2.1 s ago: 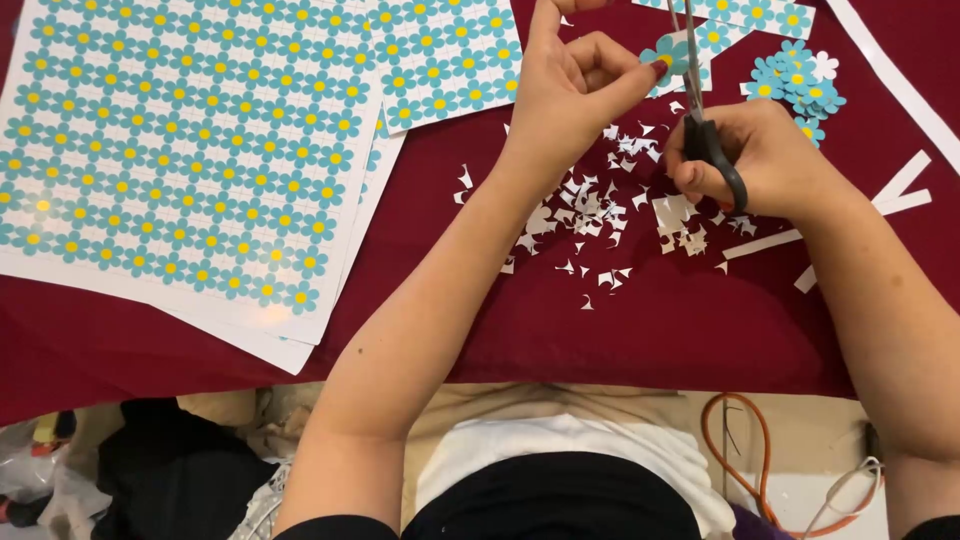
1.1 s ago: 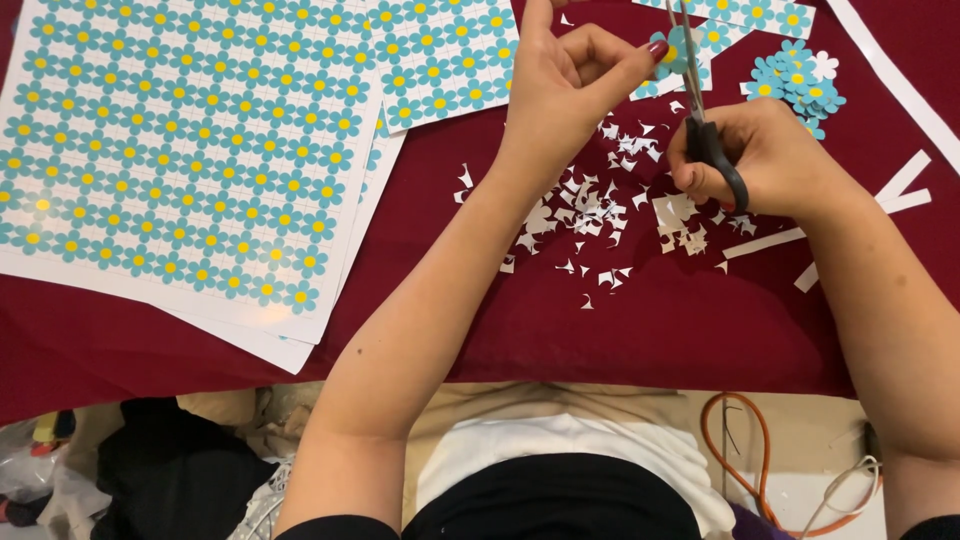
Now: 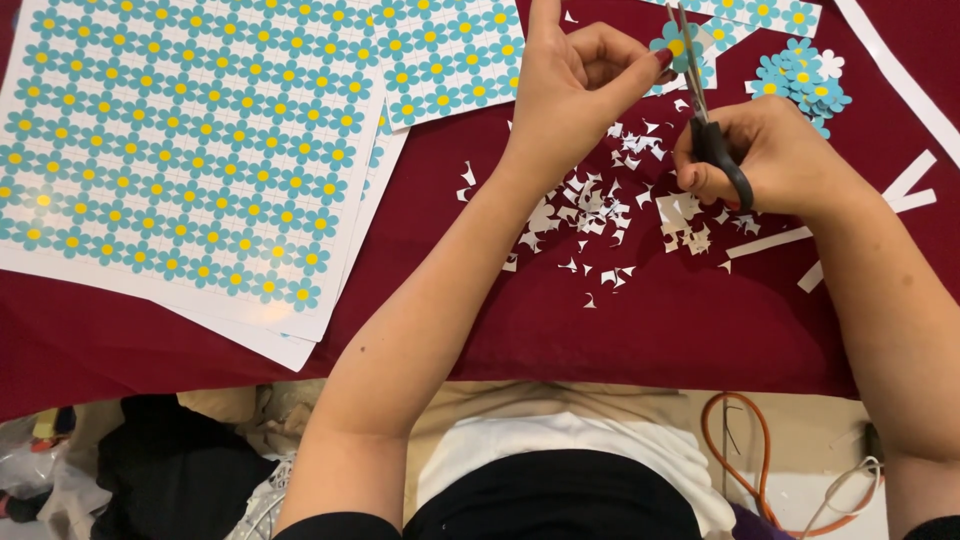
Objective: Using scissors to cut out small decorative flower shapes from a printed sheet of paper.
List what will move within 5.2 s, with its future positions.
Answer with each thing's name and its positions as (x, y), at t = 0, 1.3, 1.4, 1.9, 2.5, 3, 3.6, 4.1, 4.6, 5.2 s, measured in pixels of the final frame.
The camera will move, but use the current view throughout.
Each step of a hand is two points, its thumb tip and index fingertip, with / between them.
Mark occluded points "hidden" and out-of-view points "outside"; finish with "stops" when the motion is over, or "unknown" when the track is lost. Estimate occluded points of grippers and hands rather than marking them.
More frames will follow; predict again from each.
black-handled scissors: (702, 114) (699, 118) (700, 116) (782, 73) (795, 67) (729, 115) (700, 137) stops
blue paper flower cutout: (675, 48) (674, 41) (662, 19) (696, 95) (712, 111) (651, 23) (683, 74) stops
left hand: (654, 64)/outside (651, 53)/outside (641, 40)/outside (671, 100)/(657, 17) (707, 125)/(710, 43) (637, 49)/outside (670, 83)/(655, 16) (667, 81)/(662, 24) (667, 82)/(656, 23) (669, 82)/(651, 30)
right hand: (671, 178)/(687, 187) (679, 187)/(693, 192) (679, 189)/(682, 188) (707, 132)/(715, 117) (709, 126)/(735, 152) (716, 183)/(688, 193) (691, 215)/(679, 207) (695, 211)/(688, 207) stops

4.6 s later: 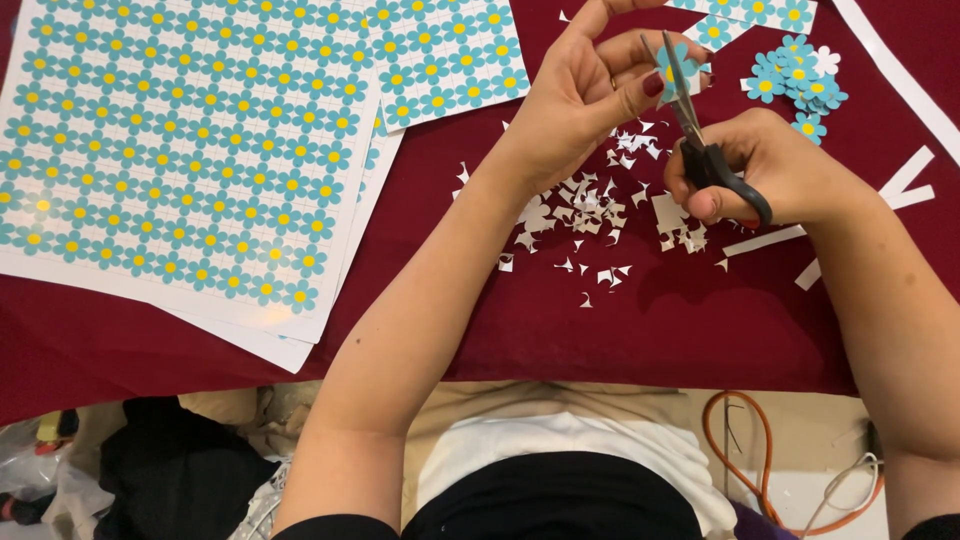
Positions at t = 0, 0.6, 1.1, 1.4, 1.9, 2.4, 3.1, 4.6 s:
black-handled scissors: (694, 135) (695, 133) (698, 133) (734, 85) (706, 103) (692, 112) (699, 109) (705, 109)
blue paper flower cutout: (675, 72) (674, 70) (657, 45) (644, 22) (660, 58) (671, 65) (688, 86) (689, 89)
left hand: (661, 81)/(649, 23) (662, 82)/(644, 30) (645, 64)/outside (636, 48)/outside (652, 64)/(621, 7) (665, 67)/(625, 11) (675, 87)/(647, 47) (678, 86)/(649, 45)
right hand: (690, 211)/(685, 206) (685, 210)/(688, 207) (694, 211)/(679, 208) (675, 155)/(678, 153) (661, 163)/(667, 154) (653, 173)/(657, 161) (660, 170)/(666, 160) (669, 172)/(672, 170)

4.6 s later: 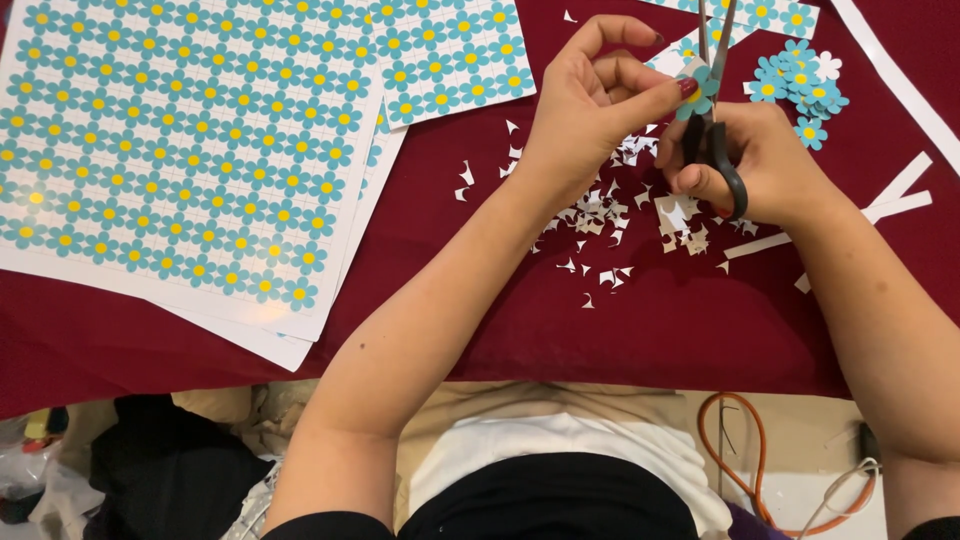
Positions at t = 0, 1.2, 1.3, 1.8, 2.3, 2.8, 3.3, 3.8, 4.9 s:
blue paper flower cutout: (694, 91) (684, 81) (683, 81) (678, 82) (681, 77) (683, 72) (686, 83) (684, 85) (677, 87)
left hand: (683, 88)/(654, 47) (675, 80)/(641, 33) (673, 79)/(640, 30) (670, 78)/(642, 21) (671, 73)/(641, 18) (673, 73)/(639, 38) (676, 79)/(644, 47) (676, 80)/(644, 45) (674, 83)/(640, 32)
right hand: (673, 174)/(675, 172) (670, 177)/(678, 173) (672, 178)/(679, 175) (673, 181)/(681, 177) (678, 176)/(677, 174) (670, 172)/(675, 172) (672, 169)/(676, 171) (674, 179)/(679, 175) (678, 184)/(689, 186)

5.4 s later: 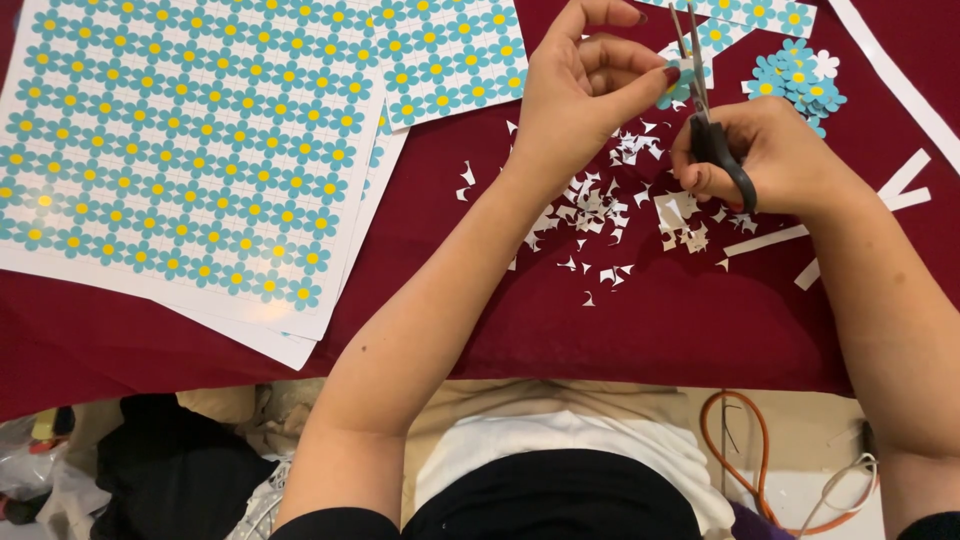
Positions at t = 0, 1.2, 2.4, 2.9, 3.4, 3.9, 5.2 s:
blue paper flower cutout: (675, 83) (676, 79) (674, 63) (676, 57) (673, 67) (677, 64) (684, 72)
left hand: (670, 78)/(636, 28) (663, 79)/(632, 26) (671, 77)/(628, 20) (666, 57)/(621, 22) (669, 73)/(617, 24) (671, 67)/(617, 12) (678, 77)/(659, 29)
right hand: (678, 181)/(691, 186) (682, 181)/(688, 180) (679, 175)/(693, 182) (677, 180)/(691, 186) (675, 178)/(686, 182) (678, 181)/(694, 188) (702, 200)/(698, 208)

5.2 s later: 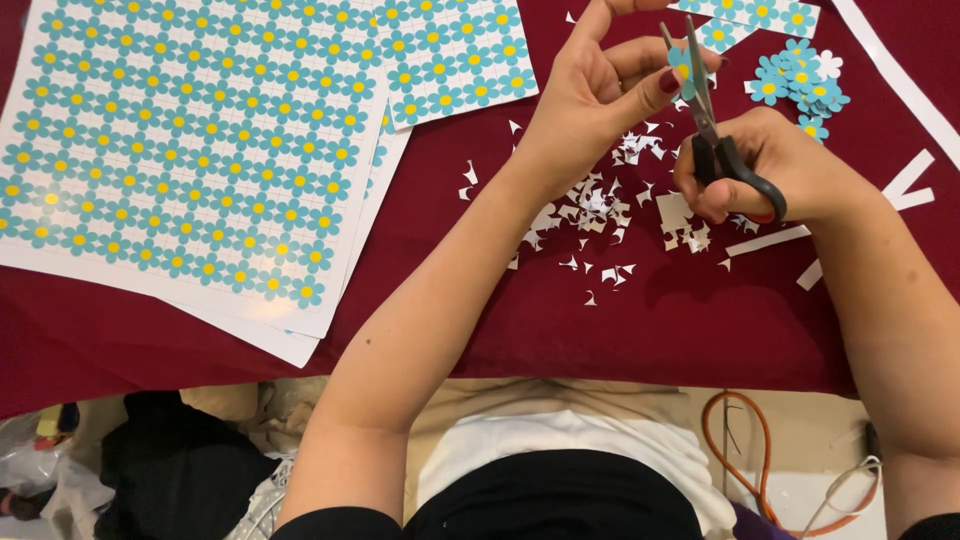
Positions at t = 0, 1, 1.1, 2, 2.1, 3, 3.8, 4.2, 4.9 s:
black-handled scissors: (708, 127) (705, 117) (706, 117) (697, 123) (697, 123) (701, 125) (786, 62) (793, 56) (701, 137)
blue paper flower cutout: (684, 72) (683, 61) (687, 65) (685, 72) (685, 72) (652, 15) (696, 108) (718, 113) (680, 64)
left hand: (678, 77)/(659, 29) (668, 66)/(647, 9) (674, 70)/(638, 12) (665, 78)/outside (666, 79)/outside (629, 28)/outside (692, 95)/(678, 64) (706, 115)/(721, 39) (661, 64)/(675, 10)
right hand: (702, 199)/(699, 208) (688, 183)/(687, 192) (689, 183)/(688, 192) (679, 190)/(693, 198) (678, 190)/(694, 198) (681, 196)/(675, 186) (708, 117)/(707, 123) (726, 122)/(703, 121) (694, 207)/(678, 210)

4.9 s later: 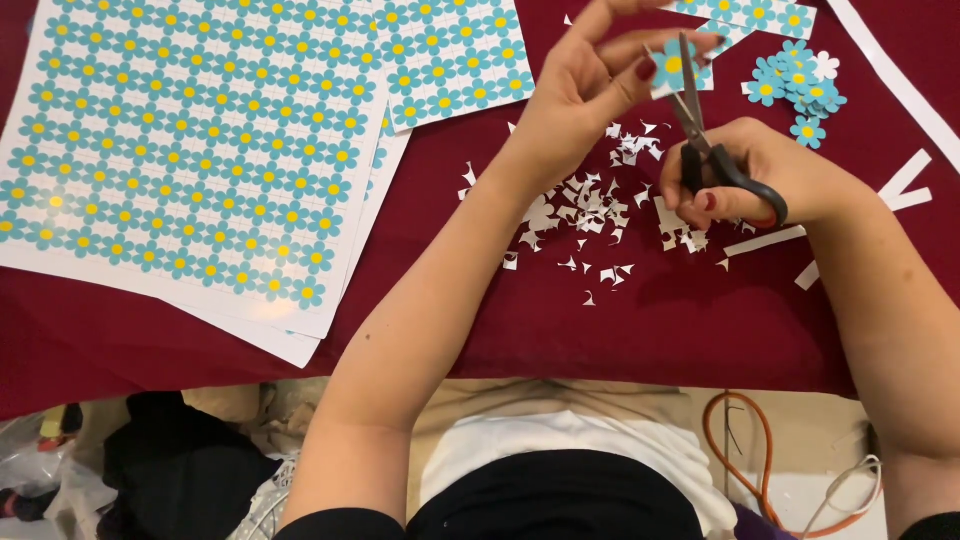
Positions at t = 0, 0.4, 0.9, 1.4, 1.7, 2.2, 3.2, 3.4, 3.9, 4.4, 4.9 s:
black-handled scissors: (698, 138) (692, 138) (691, 142) (694, 139) (695, 137) (698, 133) (702, 127) (702, 127) (700, 127) (686, 123) (707, 103)
blue paper flower cutout: (675, 66) (681, 78) (682, 82) (683, 79) (682, 77) (684, 74) (684, 65) (684, 64) (668, 40) (654, 47) (676, 73)
left hand: (656, 67)/(669, 13) (673, 78)/(693, 50) (676, 79)/(700, 54) (677, 78)/(698, 49) (675, 80)/(696, 43) (670, 80)/(674, 20) (667, 76)/(656, 13) (669, 79)/(657, 13) (655, 70)/outside (641, 55)/outside (669, 80)/(651, 38)
right hand: (691, 208)/(675, 211) (683, 207)/(671, 207) (679, 209)/(669, 208) (683, 206)/(683, 208) (685, 206)/(683, 206) (686, 201)/(685, 204) (691, 199)/(690, 199) (690, 201)/(692, 199) (693, 200)/(680, 199) (665, 192)/(661, 186) (668, 156)/(672, 161)

